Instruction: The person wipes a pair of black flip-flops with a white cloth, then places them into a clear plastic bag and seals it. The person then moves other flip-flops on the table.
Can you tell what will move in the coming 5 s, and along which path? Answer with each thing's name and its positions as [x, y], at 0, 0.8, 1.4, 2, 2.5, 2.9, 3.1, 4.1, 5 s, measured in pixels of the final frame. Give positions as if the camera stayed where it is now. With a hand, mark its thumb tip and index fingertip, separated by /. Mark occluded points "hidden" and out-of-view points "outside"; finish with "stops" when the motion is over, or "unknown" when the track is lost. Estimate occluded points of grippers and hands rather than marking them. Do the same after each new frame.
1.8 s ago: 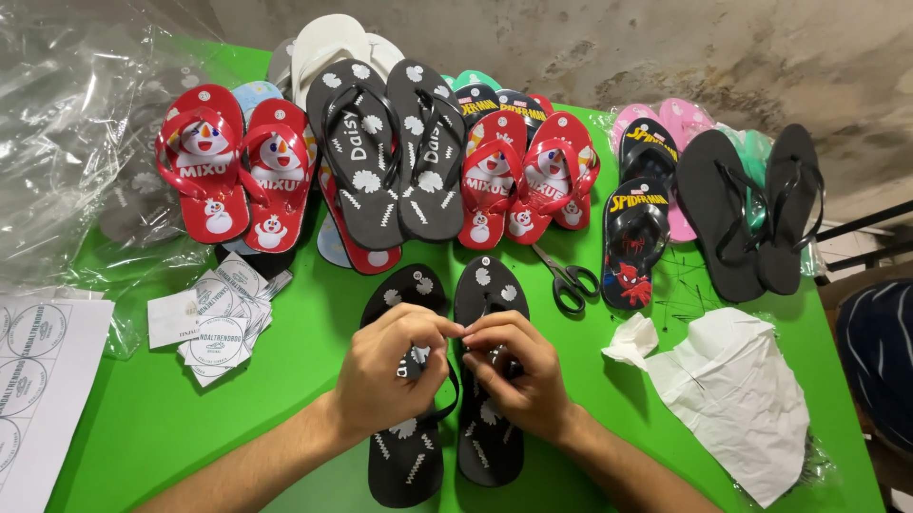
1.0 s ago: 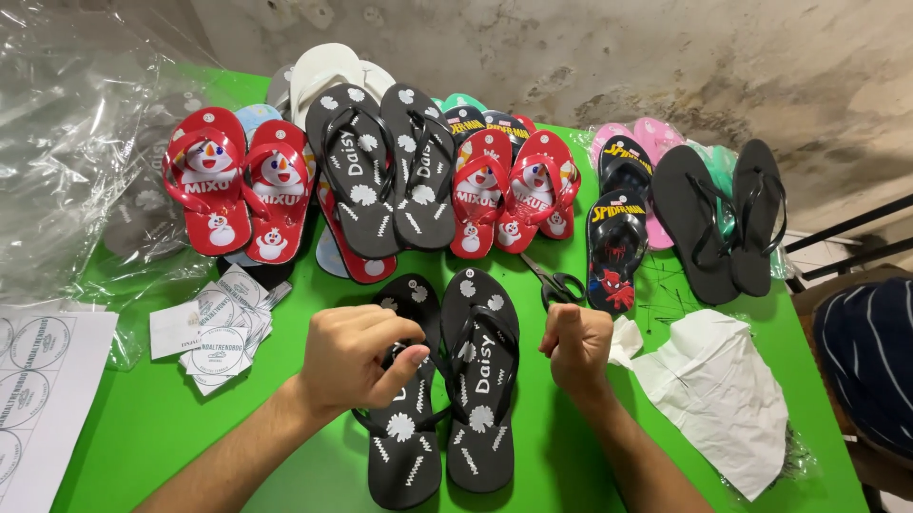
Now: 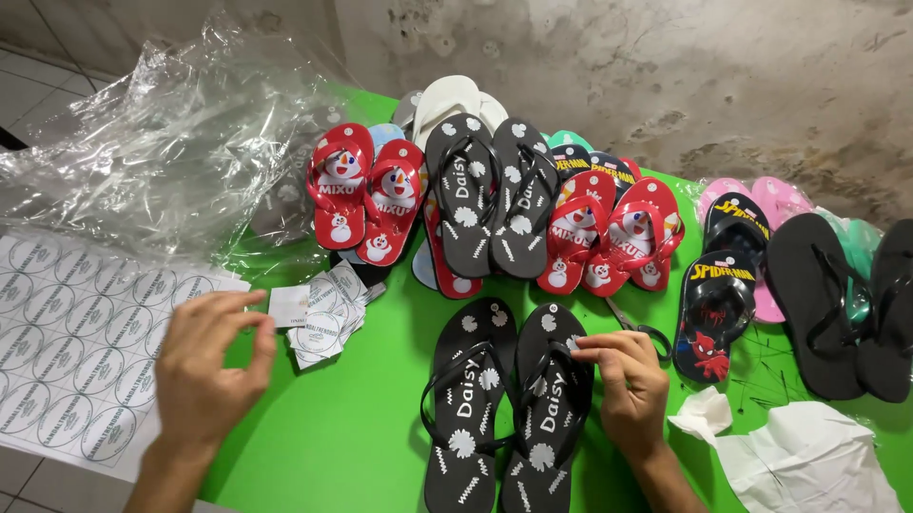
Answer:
pair of black Daisy flip-flops: [505, 409] [505, 409] [505, 409] [505, 409] [505, 409] [505, 409] [505, 409] [504, 414] [536, 452]
clear plastic bag: hidden hidden [184, 138] [459, 112] [508, 197] [516, 192] [509, 189] [506, 191] [541, 217]
left hand: [270, 325]/[264, 320] [222, 339]/[183, 321] [146, 223]/[127, 224] [531, 226]/[508, 228] [610, 375]/[620, 313] [467, 314]/[474, 287] [446, 305]/[462, 279] [423, 289]/[461, 278] [442, 352]/[530, 354]
right hand: [606, 349]/[573, 359] [586, 351]/[568, 357] [579, 354]/[567, 359] [580, 354]/[568, 359] [584, 352]/[578, 364] [573, 359]/[568, 357] [546, 401]/[553, 360] [481, 477]/[517, 399] outside/[564, 465]

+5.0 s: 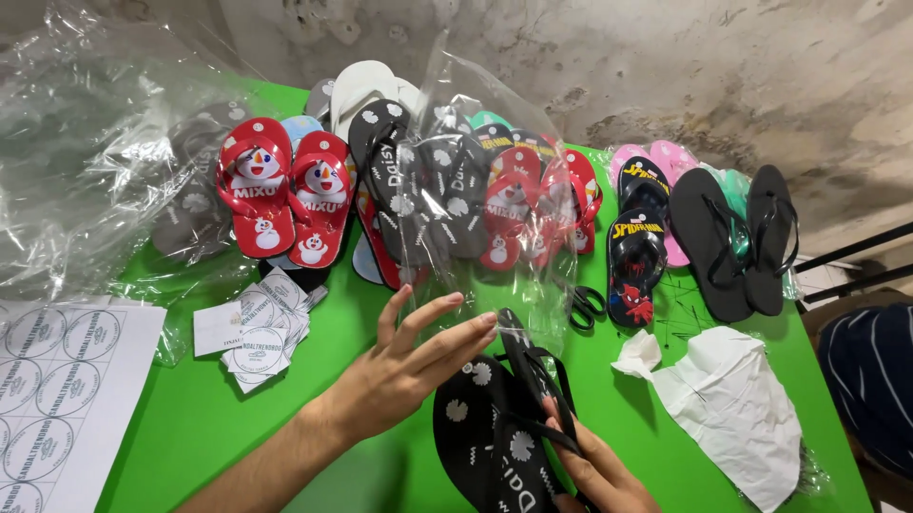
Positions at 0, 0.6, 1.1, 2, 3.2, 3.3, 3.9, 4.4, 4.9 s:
pair of black Daisy flip-flops: [508, 425] [512, 415] [521, 389] [536, 353] [523, 339] [523, 341] [538, 353] [540, 352] [534, 356]
clear plastic bag: [482, 200] [478, 197] [476, 211] [528, 254] [515, 312] [518, 312] [542, 345] stops
left hand: [403, 348]/[492, 333] [436, 357]/[507, 354] [467, 382]/[513, 381] [495, 435]/[537, 432] [500, 482]/[529, 444] [518, 469]/[539, 455] [512, 486]/[555, 475] [515, 483]/[521, 471] outside/[567, 494]
right hand: [574, 504]/[536, 430] [547, 454]/[549, 392] [547, 419]/[567, 371] [555, 394]/[583, 342] [528, 411]/[517, 330] [536, 409]/[527, 331] [534, 408]/[586, 342] [551, 401]/[607, 341] [514, 398]/[527, 370]

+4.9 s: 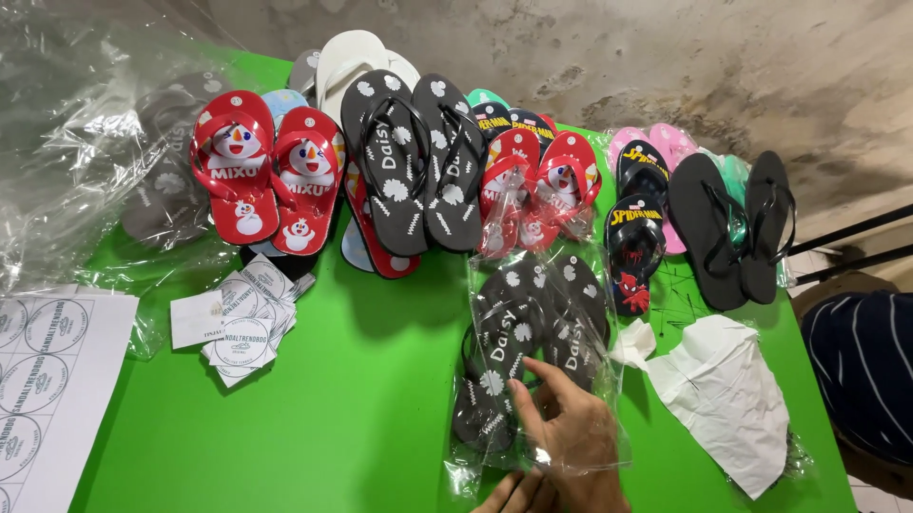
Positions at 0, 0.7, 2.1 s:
clear plastic bag: [539, 335] [534, 340] [530, 371]
left hand: [549, 505]/[564, 484] [536, 477]/[540, 463] [560, 493]/[544, 471]
right hand: [514, 390]/[526, 361] [525, 339]/[545, 309] [515, 345]/[539, 300]

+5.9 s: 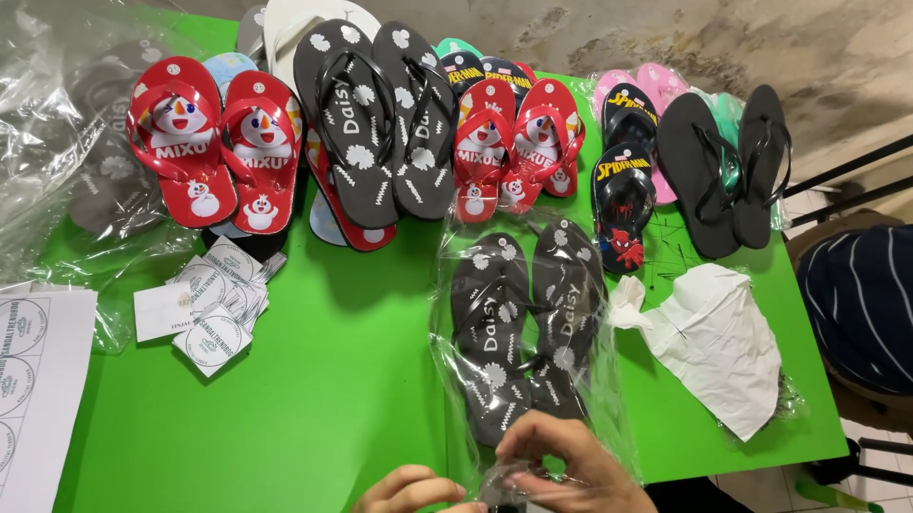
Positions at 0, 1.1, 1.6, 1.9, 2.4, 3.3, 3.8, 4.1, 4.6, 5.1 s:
clear plastic bag: [531, 356] [527, 357] [537, 365] [541, 374] [537, 367] [530, 373] [530, 373] [530, 373] [519, 372] [511, 372]
white square paper label with round logo: [511, 482] [491, 399] [514, 410] [525, 420] [550, 447] stops
left hand: outside/[484, 506] [467, 509]/[468, 505] [458, 509]/[458, 500] [457, 507]/[448, 497] [438, 495]/[438, 477] outside/[437, 485] [402, 395]/[397, 366] [441, 297]/[407, 305] [398, 276]/[386, 283] [405, 274]/[384, 283]
right hand: [510, 471]/[502, 458] [513, 427]/[493, 410] [496, 438]/[490, 411] [504, 478]/[495, 411] [645, 436]/[648, 438] [624, 480]/[641, 464] outside/[637, 507] outside outside outside/[630, 512]

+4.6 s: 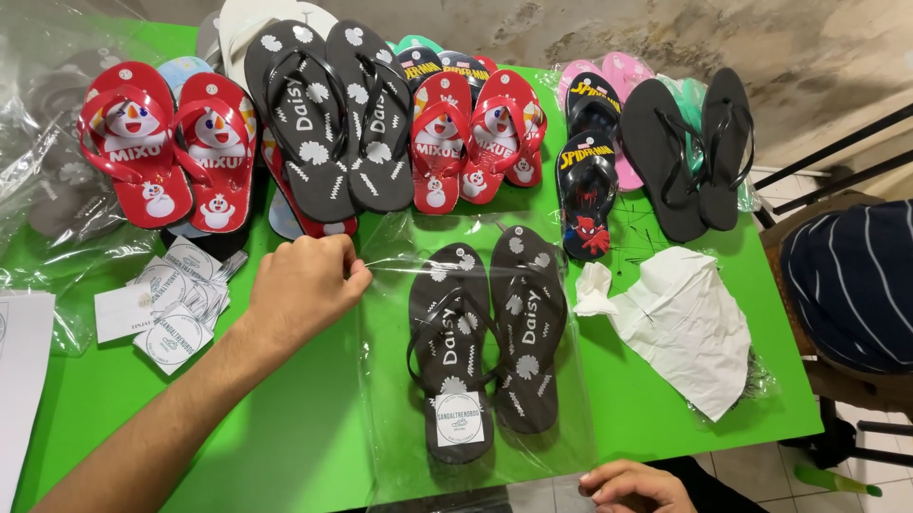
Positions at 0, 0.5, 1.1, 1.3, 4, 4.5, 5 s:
left hand: [354, 268]/[343, 276] [359, 266]/[341, 276] [474, 256]/[467, 249] [549, 295]/[551, 247] unknown
right hand: outside/[595, 498] outside/[595, 495] [598, 507]/[596, 489] [596, 508]/[595, 490] [662, 381]/[667, 371] [713, 176]/[708, 151] [698, 178]/[694, 158]

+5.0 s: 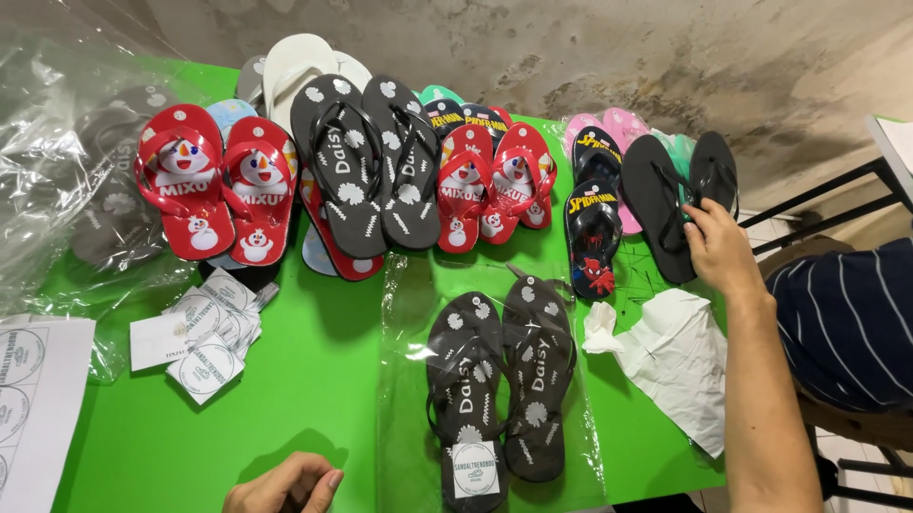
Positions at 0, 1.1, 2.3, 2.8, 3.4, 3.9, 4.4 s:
pair of plain black flip-flops: [679, 200] [565, 153] [561, 161] [560, 166] [558, 169] [557, 162] [562, 155]
right hand: [691, 225]/[686, 206] [562, 182]/[572, 148] [573, 164]/[573, 148] [583, 166]/[587, 139] [557, 151]/[571, 148] [566, 139]/[576, 140] [576, 132]/[573, 132]

